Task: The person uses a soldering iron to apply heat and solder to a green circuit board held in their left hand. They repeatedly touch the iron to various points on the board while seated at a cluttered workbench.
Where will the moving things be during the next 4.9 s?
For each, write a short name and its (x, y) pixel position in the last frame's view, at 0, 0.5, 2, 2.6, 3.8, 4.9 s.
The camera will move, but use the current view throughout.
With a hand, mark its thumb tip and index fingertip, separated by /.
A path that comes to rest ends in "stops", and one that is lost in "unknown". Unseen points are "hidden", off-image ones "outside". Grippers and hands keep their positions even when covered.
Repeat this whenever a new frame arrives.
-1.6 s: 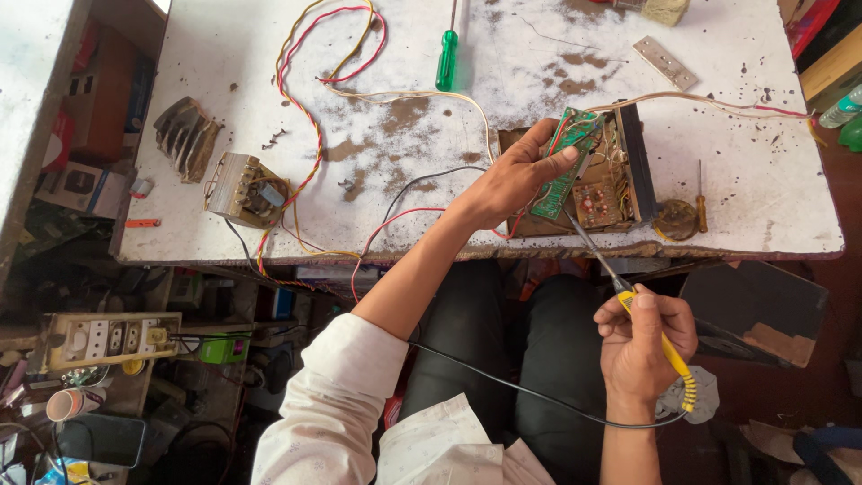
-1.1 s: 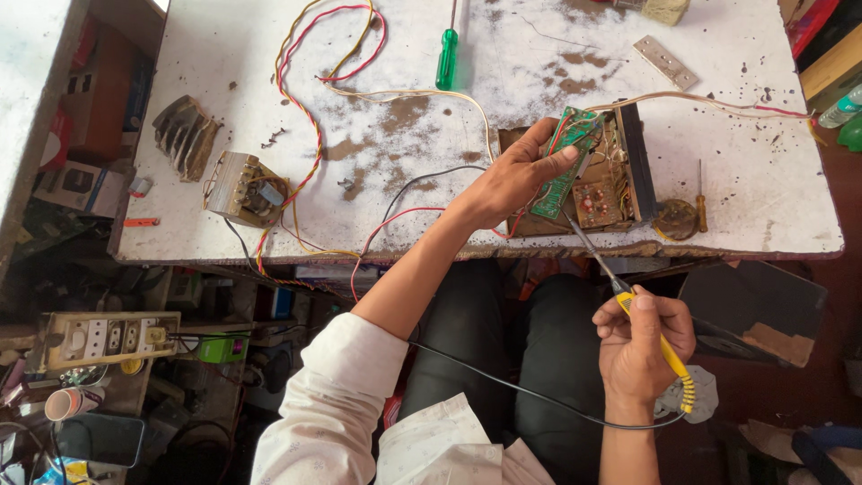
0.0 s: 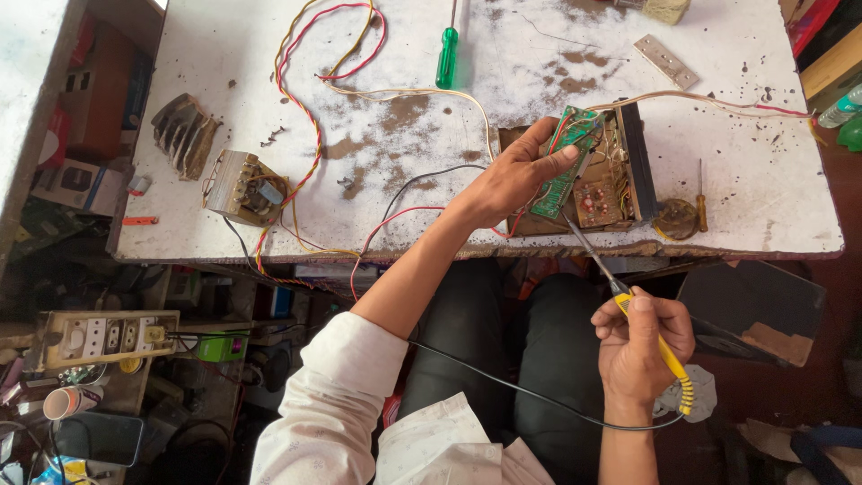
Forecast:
yellow soldering iron: (624, 302) (623, 304) (619, 307) (728, 325) (632, 284) (745, 288)
right hand: (644, 300)/(637, 300) (642, 301)/(639, 301) (637, 305)/(632, 304) (762, 328)/(726, 328) (653, 282)/(645, 277) (773, 293)/(769, 293)

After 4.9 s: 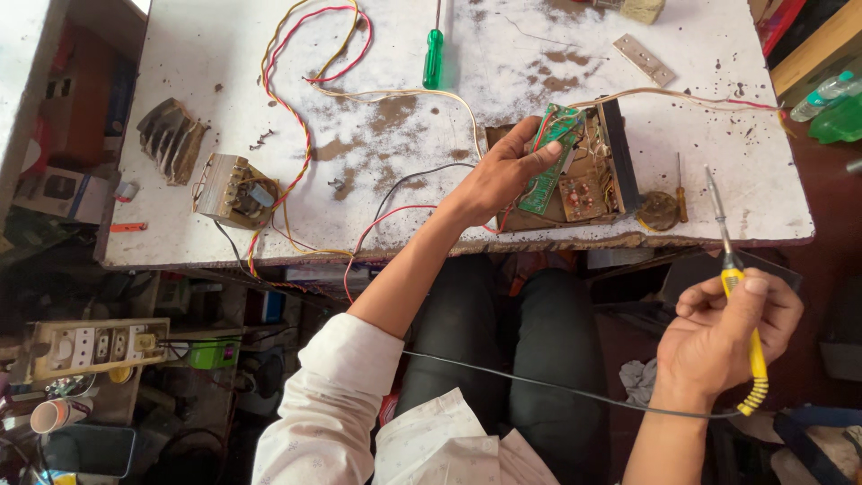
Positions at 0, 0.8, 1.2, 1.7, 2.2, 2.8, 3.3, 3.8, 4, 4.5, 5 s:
yellow soldering iron: (731, 279) (616, 291) (618, 290) (662, 305) (537, 262) (364, 141) (180, 174) (171, 189) stops
green circuit board: (550, 160) (549, 163) (551, 163) (552, 164) (569, 141) (569, 141) (569, 141) (569, 141) (555, 144) stops
small amber-handled screwdriver: (680, 190) (680, 190) (680, 190) (680, 190) (680, 190) (680, 190) (680, 190) (717, 173) (732, 166) (573, 187) hidden
left hand: (555, 148)/(559, 125) (559, 151)/(565, 134) (564, 150)/(570, 129) (561, 151)/(569, 133) (479, 234)/(475, 215) (364, 171)/(352, 153) (188, 194)/(175, 180) (531, 221)/(528, 173) (523, 213)/(528, 156) (529, 201)/(529, 149) (509, 203)/(525, 169)
right hand: (758, 282)/(754, 282) (634, 288)/(631, 284) (636, 288)/(630, 285) (686, 304)/(677, 301) (526, 278)/(535, 251) (580, 305)/(579, 287) (745, 195)/(754, 190) (683, 163)/(689, 166) (721, 179)/(715, 183) (580, 209)/(580, 193) (565, 185)/(548, 176)

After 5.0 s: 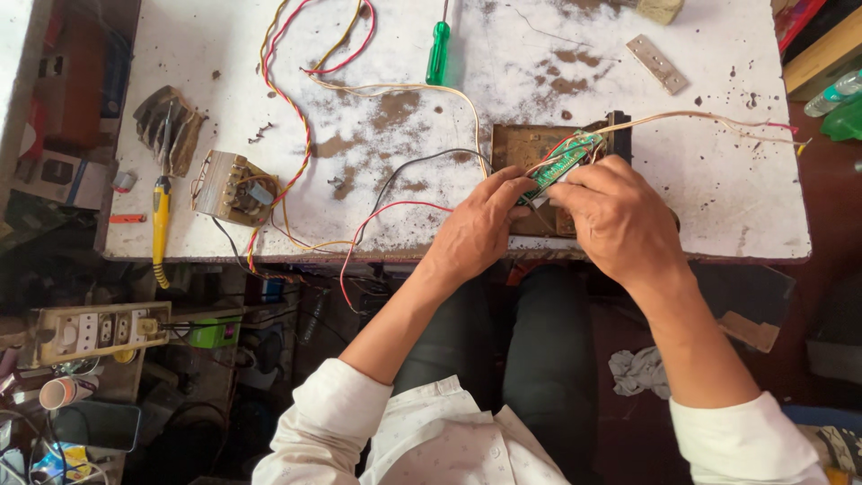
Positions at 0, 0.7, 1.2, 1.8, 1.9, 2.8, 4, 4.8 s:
green circuit board: (558, 166) (537, 174) (535, 174) (555, 162) (553, 166) (557, 176) (584, 181) (553, 177)
small amber-handled screwdriver: hidden hidden hidden (579, 224) (561, 214) hidden (726, 179) (788, 208)
small rectangular metal socket: (539, 201) (539, 201) (539, 201) (539, 201) (535, 209) (698, 201) (716, 166) (785, 189)
left hand: (511, 214)/(530, 181) (502, 211)/(522, 179) (512, 209)/(523, 180) (508, 212)/(523, 180) (509, 214)/(524, 179) (541, 212)/(537, 151) (567, 188)/(545, 170) (546, 167)/(540, 160)
right hand: (570, 201)/(553, 191) (541, 179)/(561, 178) (560, 176)/(571, 196) (558, 205)/(574, 198) (543, 210)/(552, 200) (713, 203)/(726, 199) (704, 182)/(715, 164) (627, 205)/(638, 192)

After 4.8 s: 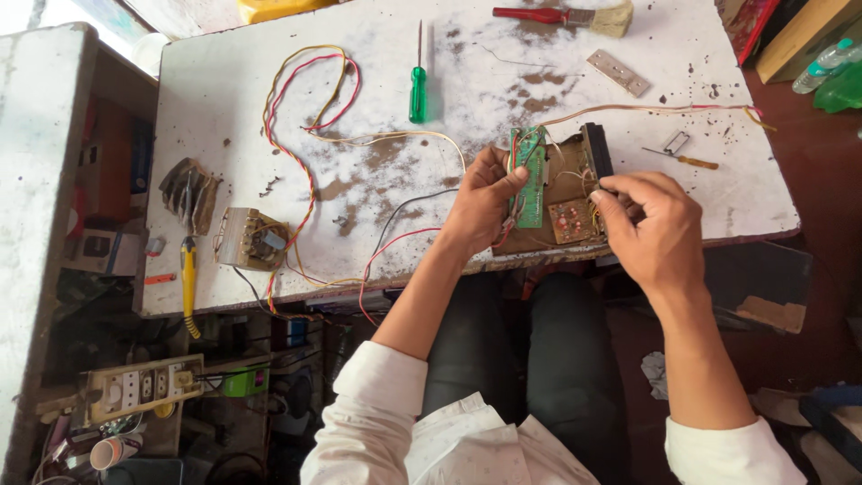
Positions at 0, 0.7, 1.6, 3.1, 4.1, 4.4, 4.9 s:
yellow soldering iron: (189, 252) (189, 252) (391, 246) (807, 335) (690, 284) (662, 265) (660, 262)
green circuit board: (529, 178) hidden (598, 200) (555, 191) stops
left hand: (524, 171)/(519, 166) (725, 213)/(730, 192) (592, 194)/(602, 179) (546, 178)/(567, 167) (547, 187)/(567, 168) stops
right hand: (598, 194)/(607, 181) (562, 265)/(531, 243) (439, 259)/(445, 240) (835, 340)/(808, 330) (709, 285)/(704, 286) (679, 262)/(676, 258) (679, 257)/(676, 257)

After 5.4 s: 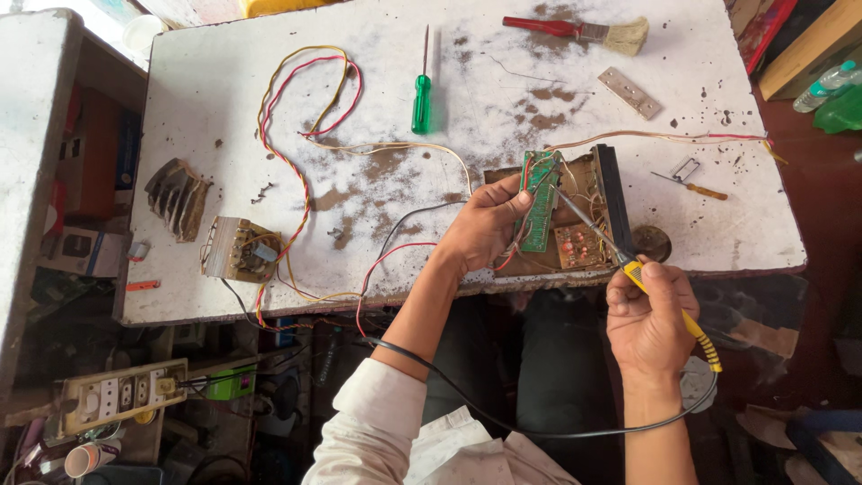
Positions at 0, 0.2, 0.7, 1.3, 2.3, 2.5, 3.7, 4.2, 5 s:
yellow soldering iron: (634, 272) (635, 272) (635, 271) (700, 304) (642, 288) (631, 278) (640, 274) (638, 275) (622, 285)
right hand: (651, 267)/(646, 268) (651, 266)/(647, 268) (652, 264)/(646, 269) (724, 306)/(714, 305) (658, 284)/(655, 287) (649, 274)/(646, 278) (659, 270)/(654, 275) (656, 270)/(653, 276) (633, 285)/(634, 283)

